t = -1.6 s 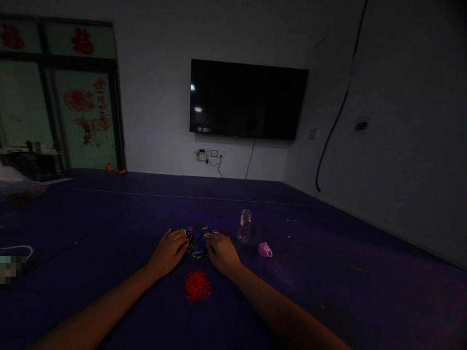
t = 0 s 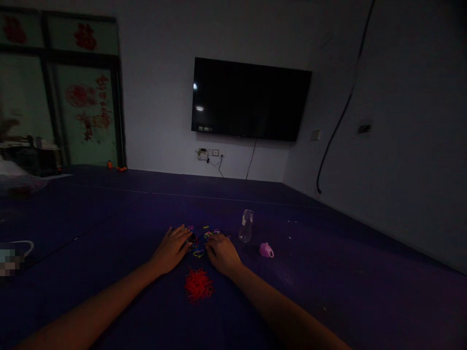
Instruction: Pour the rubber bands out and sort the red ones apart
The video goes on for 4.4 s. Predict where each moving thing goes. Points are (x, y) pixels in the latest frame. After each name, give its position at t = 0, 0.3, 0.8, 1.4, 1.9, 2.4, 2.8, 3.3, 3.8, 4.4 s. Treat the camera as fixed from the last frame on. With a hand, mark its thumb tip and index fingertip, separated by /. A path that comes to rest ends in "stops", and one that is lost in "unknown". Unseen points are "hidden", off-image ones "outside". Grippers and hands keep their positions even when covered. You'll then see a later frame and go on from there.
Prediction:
left hand: (190, 244)/(193, 235) (191, 247)/(195, 241) (191, 247)/(195, 241) (191, 247)/(196, 238) (187, 243)/(190, 232) (194, 248)/(198, 239) (193, 247)/(196, 239) (193, 247)/(197, 238) (192, 249)/(199, 248) (190, 246)/(197, 244)

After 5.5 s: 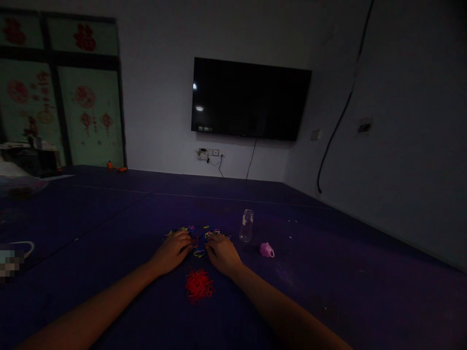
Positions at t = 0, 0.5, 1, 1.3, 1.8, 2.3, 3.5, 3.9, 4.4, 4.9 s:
right hand: (207, 248)/(206, 253) (207, 247)/(206, 252) (207, 247)/(206, 253) (207, 248)/(206, 253) (208, 248)/(206, 253) (208, 248)/(202, 248) (206, 259)/(193, 257) (207, 258)/(196, 257) (212, 249)/(203, 246) (207, 256)/(198, 254)

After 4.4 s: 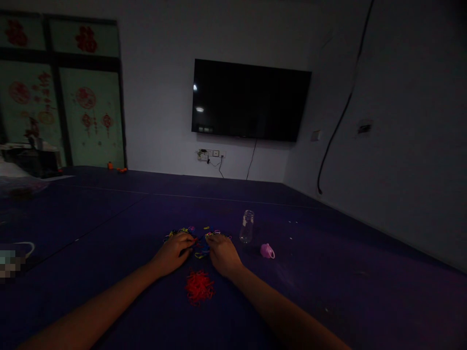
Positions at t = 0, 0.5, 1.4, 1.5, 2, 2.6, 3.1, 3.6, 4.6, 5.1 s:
right hand: (212, 250)/(203, 247) (207, 257)/(198, 255) (208, 255)/(201, 254) (208, 255)/(201, 253) (208, 254)/(202, 253) (207, 252)/(199, 243) (201, 254)/(197, 246) stops

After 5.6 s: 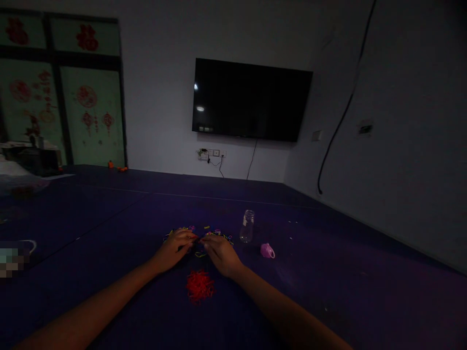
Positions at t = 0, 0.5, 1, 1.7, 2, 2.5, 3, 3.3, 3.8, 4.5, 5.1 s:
left hand: (192, 244)/(199, 245) (193, 261)/(192, 271) (193, 265)/(192, 273) (173, 231)/(176, 236) (177, 238)/(180, 241) (177, 236)/(180, 233) (182, 241)/(182, 240) (185, 241)/(186, 234) (178, 243)/(190, 239) (183, 238)/(187, 229) (171, 237)/(173, 238)
right hand: (205, 246)/(196, 248) (204, 258)/(201, 275) (207, 249)/(205, 270) (215, 241)/(215, 253) (209, 246)/(211, 257) stops

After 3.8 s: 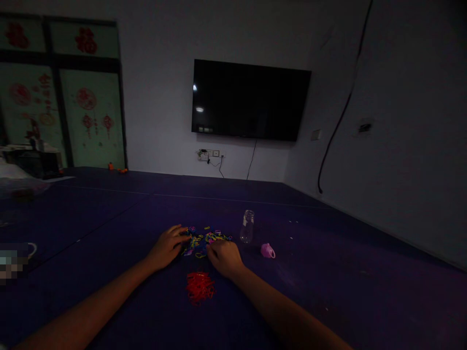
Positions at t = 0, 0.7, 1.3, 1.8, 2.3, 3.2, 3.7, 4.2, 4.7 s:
left hand: (178, 244)/(191, 240) (184, 239)/(187, 229) (171, 238)/(174, 238) (171, 237)/(177, 238) (173, 237)/(178, 239) (169, 239)/(172, 244) (166, 232)/(170, 235) (190, 240)/(192, 242) (205, 276)/(213, 281)

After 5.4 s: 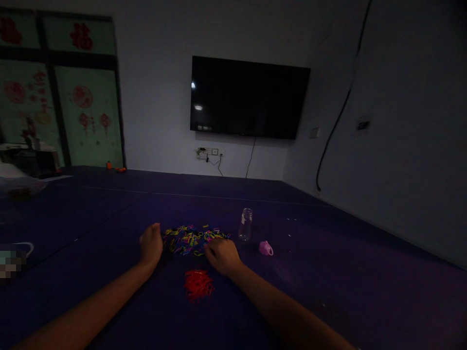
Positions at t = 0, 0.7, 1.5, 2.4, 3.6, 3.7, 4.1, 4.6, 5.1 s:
left hand: (156, 225)/(162, 227) (177, 235)/(178, 233) (164, 233)/(171, 228) (187, 244)/(185, 230) (189, 247)/(194, 237) (190, 250)/(194, 241) (191, 252)/(199, 241) (191, 249)/(195, 246) (192, 254)/(203, 242)
right hand: (205, 248)/(209, 256) (205, 248)/(208, 256) (205, 248)/(208, 255) (211, 239)/(212, 251) (212, 241)/(212, 247) (213, 241)/(214, 249) (220, 232)/(218, 242) (213, 235)/(211, 242) (209, 239)/(205, 245)

